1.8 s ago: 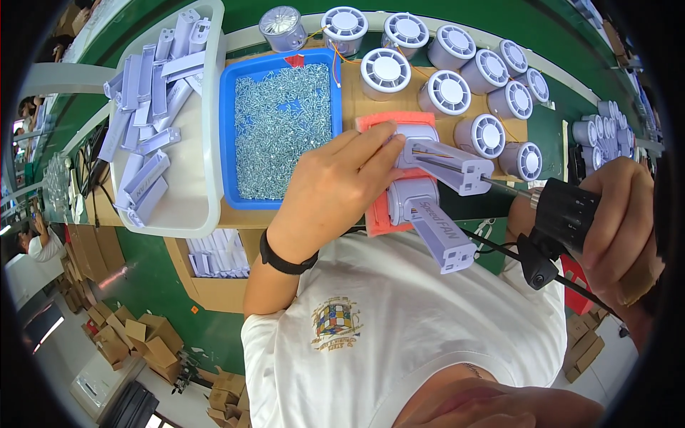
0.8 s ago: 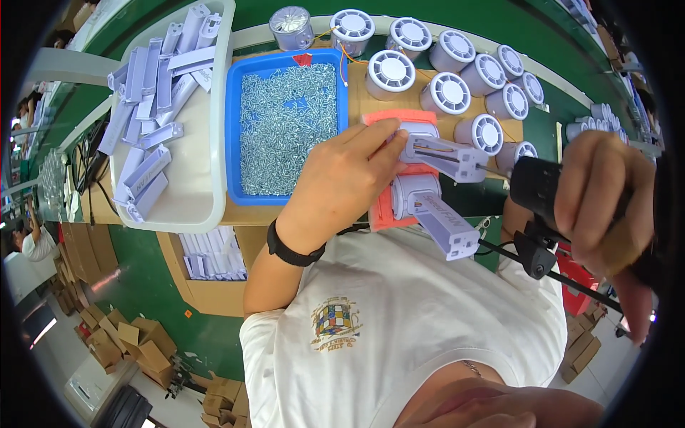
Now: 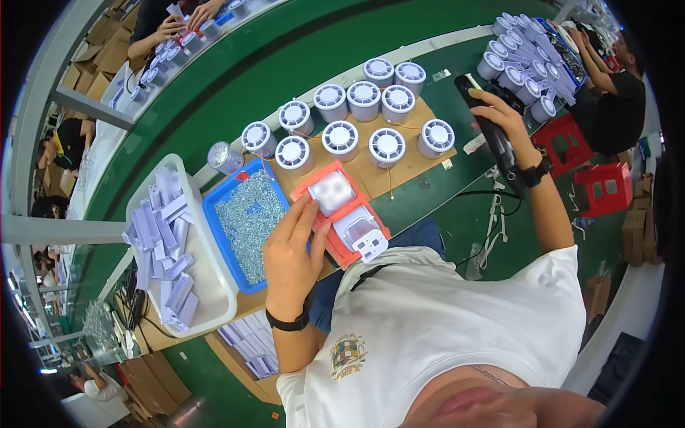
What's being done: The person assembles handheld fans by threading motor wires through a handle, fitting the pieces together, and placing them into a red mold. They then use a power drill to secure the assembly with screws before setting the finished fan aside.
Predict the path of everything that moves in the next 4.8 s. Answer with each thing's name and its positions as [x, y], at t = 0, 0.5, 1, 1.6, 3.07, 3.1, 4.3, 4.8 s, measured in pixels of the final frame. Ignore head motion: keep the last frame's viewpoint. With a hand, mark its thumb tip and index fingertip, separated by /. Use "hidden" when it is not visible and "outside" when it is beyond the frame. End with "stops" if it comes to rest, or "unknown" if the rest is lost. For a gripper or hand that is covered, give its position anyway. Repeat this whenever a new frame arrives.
black electric screwdriver: [489, 126] [470, 123] stops
pair of assembled lavender fans: [348, 214] [348, 214] [324, 221] [257, 30] [286, 68] [286, 68] hidden hidden
lavender fan handle: [187, 310] [187, 310] [187, 310] [187, 310] [258, 275] [302, 260] [438, 205] [414, 219]
round lavender fan head: [436, 138] [436, 138] [436, 138] [436, 138] [436, 138] [436, 138] [342, 266] [318, 270]
left hand: [325, 226]/[314, 205] [333, 262]/[316, 231] [337, 270]/[306, 237] [296, 295]/[268, 279] [237, 321]/[216, 318] [272, 315]/[254, 311] [350, 296]/[338, 230] [304, 300]/[297, 249]
right hand: [481, 124]/[476, 105] [491, 143]/[460, 124] [349, 275]/[332, 256] [260, 21]/[273, 13] [406, 278]/[387, 218] [401, 283]/[377, 227] [461, 208]/[455, 174] [417, 227]/[403, 200]

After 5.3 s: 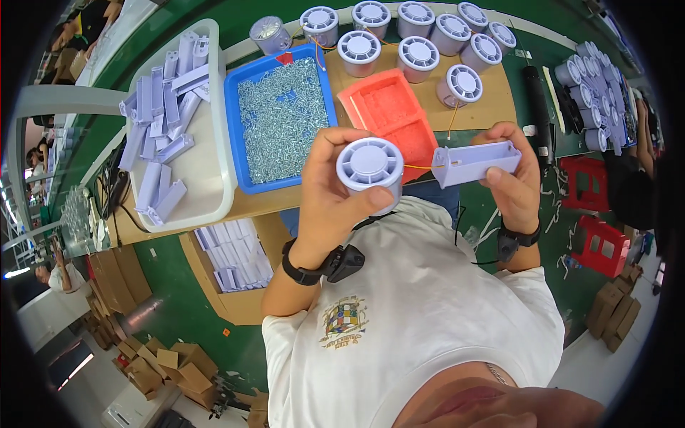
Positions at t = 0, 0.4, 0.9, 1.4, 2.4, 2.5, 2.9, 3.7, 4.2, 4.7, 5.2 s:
lavender fan handle: [476, 163] [465, 191] [468, 181] [466, 178] [433, 231] [434, 228] [430, 207] [447, 97] [372, 87] [396, 77] [396, 77]
round lavender fan head: [370, 173] [375, 160] [374, 152] [370, 150] [365, 178] [363, 177] [367, 170] [390, 91] [360, 90] [380, 88] [380, 88]
lavender fan handle: [169, 201] [169, 201] [169, 201] [169, 201] [169, 201] [169, 201] [169, 201] [169, 201] [169, 201] [181, 206] [271, 176]
left hand: [388, 195]/[363, 134] [366, 167]/[365, 116] [348, 152]/[381, 127] [351, 146]/[383, 125] [403, 238]/[381, 155] [398, 229]/[376, 152] [389, 218]/[374, 142] [378, 181]/[375, 149] [360, 175]/[360, 144] [161, 221]/[148, 216] [228, 243]/[155, 220]
right hand: [487, 173]/[482, 137] [444, 215]/[467, 170] [441, 199]/[461, 156] [430, 192]/[454, 151] [404, 200]/[393, 153] [401, 199]/[391, 156] [398, 182]/[385, 142] [408, 114]/[398, 59] [386, 105]/[373, 65] [500, 122]/[508, 79] [446, 243]/[467, 207]

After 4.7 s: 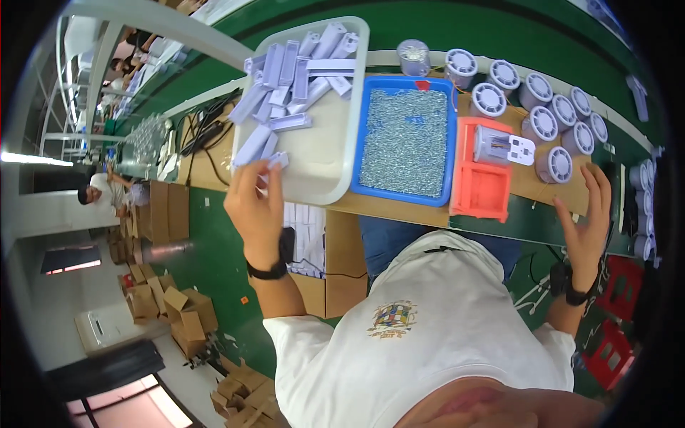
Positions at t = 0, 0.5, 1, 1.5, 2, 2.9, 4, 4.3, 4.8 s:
lavender fan handle: [272, 167] [377, 176] [544, 240] [585, 237] [574, 245] [544, 248] [522, 257] [504, 277] [503, 284]
round lavender fan head: [554, 166] [554, 166] [554, 166] [564, 159] [552, 179] [553, 200] [534, 200] [527, 221] [519, 221]
left hand: [282, 172]/[271, 162] [372, 213]/[337, 169] [569, 238]/[593, 197] [569, 183]/[584, 156] [573, 206]/[576, 168] [585, 233]/[581, 180] [559, 244]/[568, 196] [541, 258]/[564, 207] [532, 262]/[558, 208]
right hand: [568, 199]/[583, 170] [517, 267]/[542, 243] [568, 251]/[586, 224] [599, 248]/[607, 234] [590, 252]/[599, 243] [582, 254]/[609, 246] [564, 254]/[595, 235] [555, 253]/[577, 212] [546, 243]/[560, 211]

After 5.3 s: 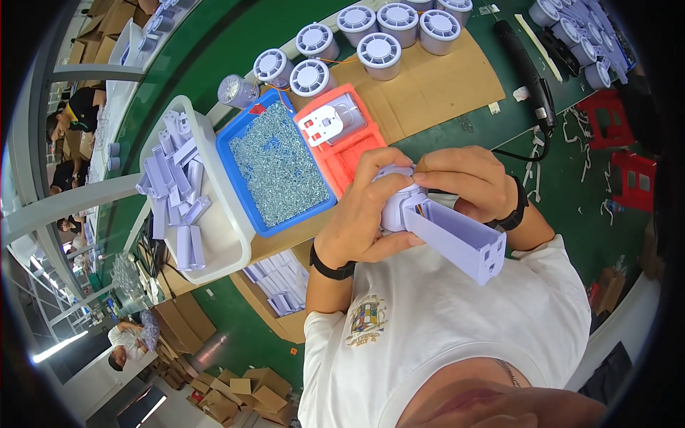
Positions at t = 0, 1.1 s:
lavender fan handle: [455, 239] [357, 197]
round lavender fan head: [399, 199] [329, 185]
left hand: [424, 244]/[413, 177] [327, 217]/[312, 199]
right hand: [426, 209]/[417, 175] [369, 198]/[332, 166]

